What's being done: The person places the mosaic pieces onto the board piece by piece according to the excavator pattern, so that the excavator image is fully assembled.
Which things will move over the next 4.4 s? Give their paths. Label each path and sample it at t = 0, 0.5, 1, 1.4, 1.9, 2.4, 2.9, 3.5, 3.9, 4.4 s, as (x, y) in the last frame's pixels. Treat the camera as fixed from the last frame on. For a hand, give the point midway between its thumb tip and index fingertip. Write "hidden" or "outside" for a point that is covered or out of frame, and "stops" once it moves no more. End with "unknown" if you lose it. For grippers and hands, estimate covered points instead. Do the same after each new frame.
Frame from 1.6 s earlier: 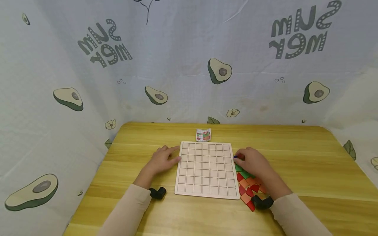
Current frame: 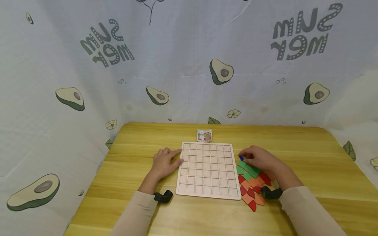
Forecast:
small blue mosaic piece: (242, 158) (237, 156) (230, 159) stops
orange square tile: (259, 180) (259, 180) (259, 180) (259, 180) (259, 180) (259, 180) (259, 179) (247, 171) (231, 168) (230, 167)
right hand: (248, 160) (242, 161) (236, 162) (236, 163) (250, 163) (267, 183) (268, 183) (256, 177) (239, 171) (238, 170)

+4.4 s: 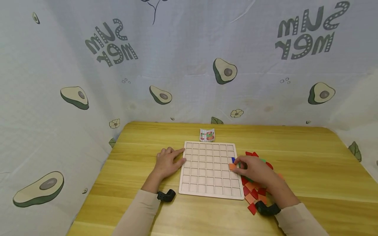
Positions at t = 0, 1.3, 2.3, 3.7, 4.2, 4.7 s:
red quarter-circle tile: (248, 153) (247, 155) (246, 154) (243, 155) (235, 172) (234, 173)
right hand: (241, 170) (257, 158) (254, 157) (248, 160) (240, 177) (240, 177)

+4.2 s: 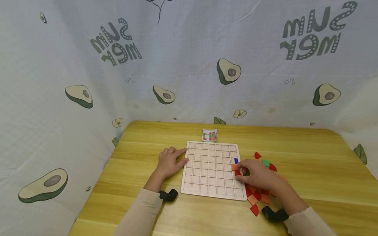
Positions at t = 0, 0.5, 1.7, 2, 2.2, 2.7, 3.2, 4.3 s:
red quarter-circle tile: (257, 155) (257, 155) (257, 155) (257, 155) (257, 155) (256, 154) (256, 155) (246, 166)
right hand: (243, 178) (243, 178) (245, 176) (254, 167) (264, 160) (264, 158) (263, 158) (251, 172)

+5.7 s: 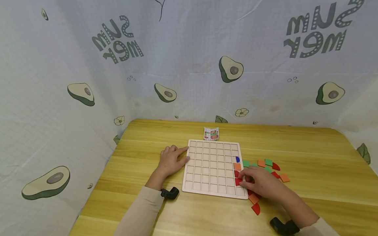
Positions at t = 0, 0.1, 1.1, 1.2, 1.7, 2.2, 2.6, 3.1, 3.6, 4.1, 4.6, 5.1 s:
orange square tile: (254, 198) (254, 198) (254, 198) (255, 199) (254, 195) (235, 183) (231, 181) stops
orange square tile: (261, 163) (261, 163) (261, 163) (261, 163) (261, 163) (261, 163) (261, 163) (261, 163) (261, 163) (261, 162) (248, 165) (233, 172)
right hand: (247, 185) (247, 185) (262, 203) (263, 203) (263, 200) (244, 188) (239, 185) (251, 177) (270, 166) (270, 165) (257, 169) (240, 175)

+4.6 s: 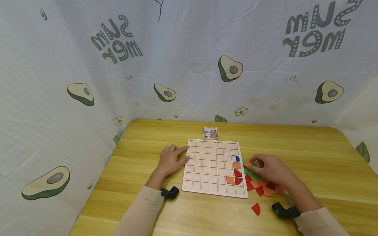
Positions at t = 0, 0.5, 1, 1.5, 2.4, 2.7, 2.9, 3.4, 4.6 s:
orange square tile: (248, 164) (233, 171) (230, 172) stops
green square tile: (268, 161) (268, 161) (268, 161) (268, 161) (269, 160) (266, 160) (258, 159) (236, 162) (228, 164)
right hand: (256, 168) (240, 174) (237, 175) (244, 171) (279, 164) (276, 164) (268, 163) (244, 167) (249, 163)

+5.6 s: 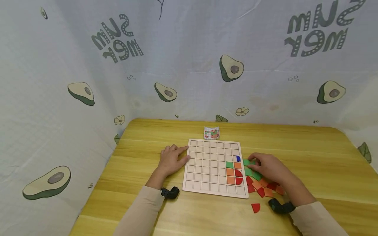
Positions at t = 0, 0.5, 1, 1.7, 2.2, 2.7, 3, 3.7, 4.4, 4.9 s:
green square tile: (247, 162) (240, 159) (230, 158) stops
red quarter-circle tile: (277, 165) (277, 165) (277, 165) (277, 165) (277, 165) (277, 165) (277, 165) (277, 165) (272, 162) (248, 155)
right hand: (255, 166) (249, 162) (239, 161) (236, 163) (237, 162) (239, 161) (254, 158) (285, 166) (280, 166) (255, 159)

